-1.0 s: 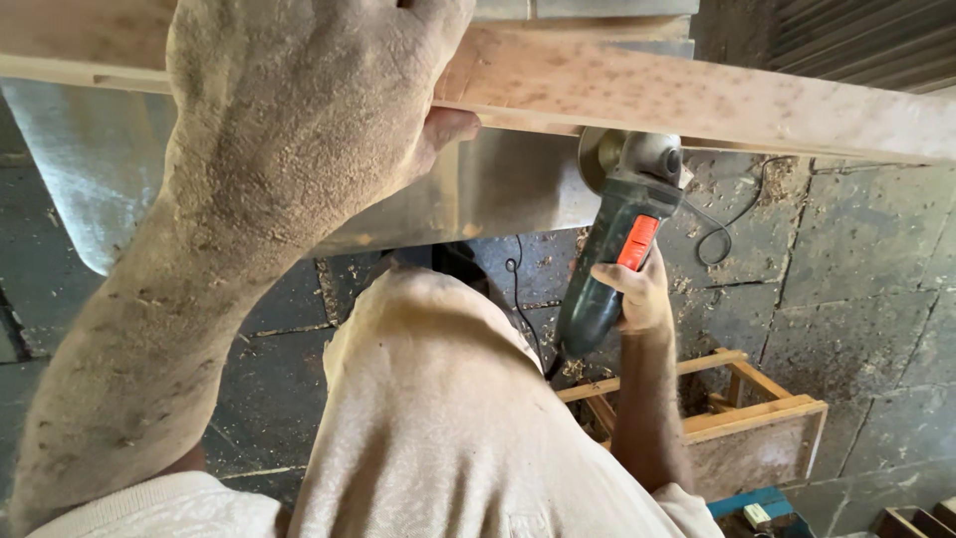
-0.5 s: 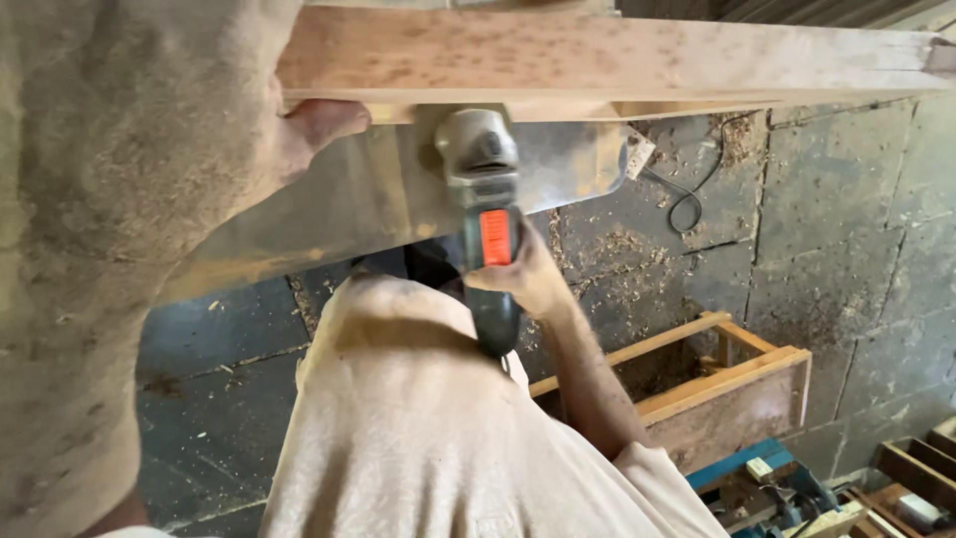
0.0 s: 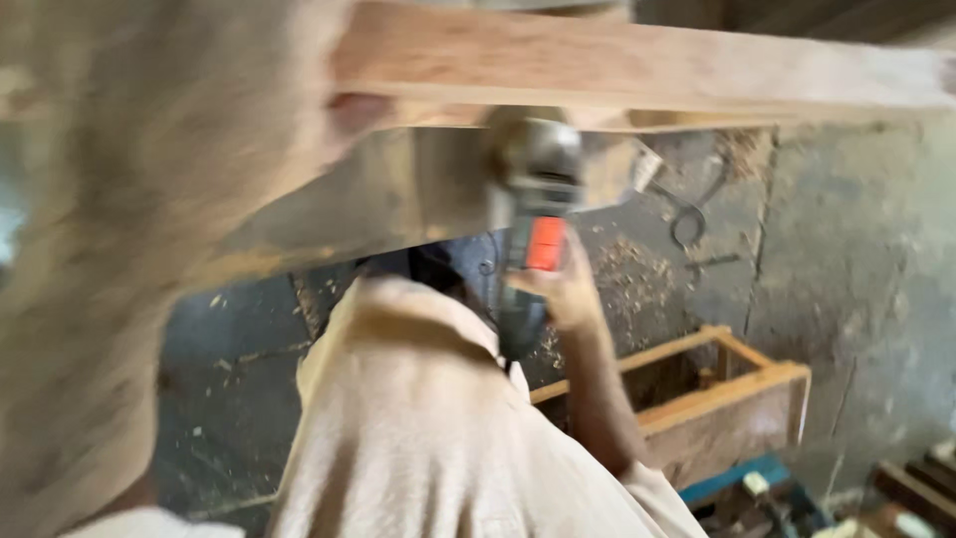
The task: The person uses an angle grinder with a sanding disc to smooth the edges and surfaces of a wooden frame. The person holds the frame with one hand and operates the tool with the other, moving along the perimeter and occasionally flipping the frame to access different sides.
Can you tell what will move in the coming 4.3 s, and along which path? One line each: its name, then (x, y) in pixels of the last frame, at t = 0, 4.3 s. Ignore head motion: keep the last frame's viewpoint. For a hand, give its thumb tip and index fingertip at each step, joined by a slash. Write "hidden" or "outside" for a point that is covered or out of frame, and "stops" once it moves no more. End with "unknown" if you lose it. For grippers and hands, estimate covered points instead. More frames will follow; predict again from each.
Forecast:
dark green angle grinder with orange switch: (533, 232) (414, 199)
light wooden frame with center crossbar: (553, 72) (515, 55)
left hand: (389, 119)/outside (286, 68)/outside
right hand: (516, 277)/(527, 221) (396, 252)/(410, 187)

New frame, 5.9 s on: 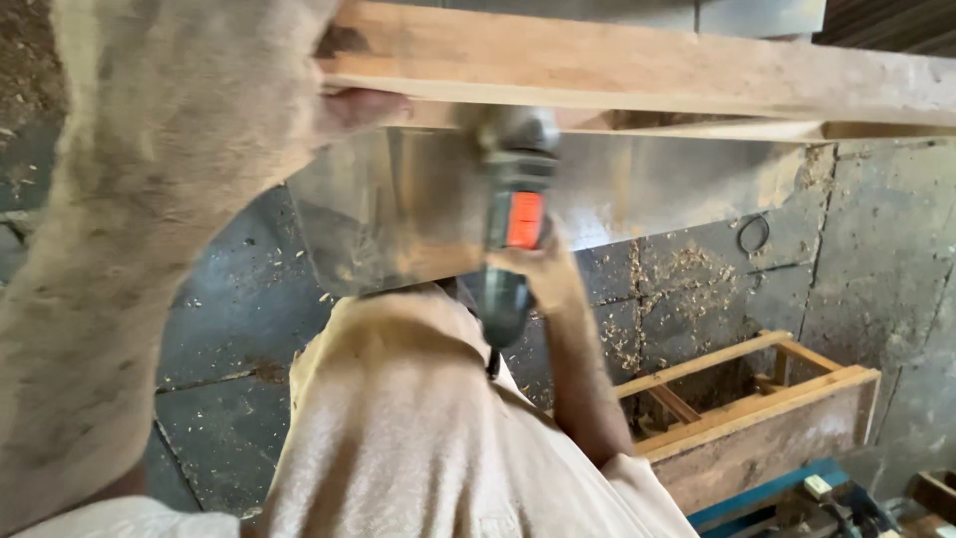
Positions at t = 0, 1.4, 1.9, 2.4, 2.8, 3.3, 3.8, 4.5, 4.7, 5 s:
dark green angle grinder with orange switch: (514, 217) (445, 190) (446, 194) (501, 226) (510, 217) (564, 212) (489, 214) (681, 327) (730, 351) (787, 346)
light wooden frame with center crossbar: (627, 78) (574, 74) (573, 67) (611, 89) (688, 106) (685, 107) (676, 88) (854, 110) (872, 98) (880, 85)
left hand: (403, 116)/(335, 1) (402, 100)/(338, 5) (405, 94)/outside (429, 117)/(362, 7) (420, 131)/(337, 50) (410, 128)/(334, 53) (403, 97)/outside (579, 44)/outside (642, 28)/outside (805, 51)/outside
right hand: (496, 256)/(503, 216) (427, 222)/(433, 161) (427, 235)/(436, 177) (474, 270)/(484, 213) (486, 249)/(501, 196) (544, 230)/(561, 187) (470, 256)/(486, 202) (667, 348)/(668, 313) (716, 365)/(720, 338) (768, 360)/(773, 334)

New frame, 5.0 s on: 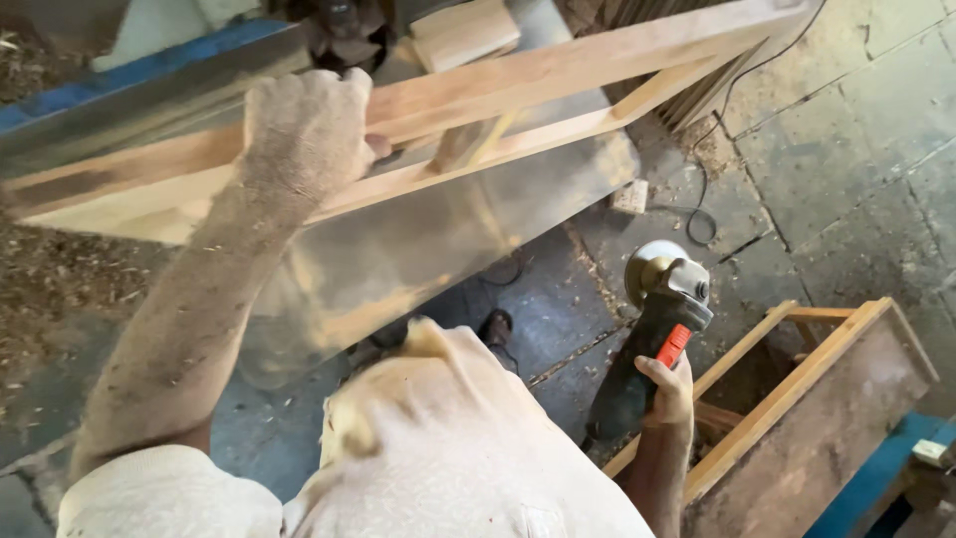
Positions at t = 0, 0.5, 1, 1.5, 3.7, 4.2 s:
dark green angle grinder with orange switch: (654, 338) (683, 301) (676, 326) (658, 330) (570, 329) (624, 335)
light wooden frame with center crossbar: (471, 134) (385, 190) (307, 202) (322, 204) (172, 177) (290, 111)
left hand: (388, 152)/(346, 106) (386, 306)/(394, 226) (337, 298)/(351, 259) (334, 152)/(268, 89) (108, 206)/outside (318, 182)/(248, 145)
right hand: (640, 362)/(641, 331) (671, 320)/(668, 299) (667, 341)/(661, 326) (655, 346)/(651, 327) (565, 357)/(556, 327) (616, 364)/(609, 327)

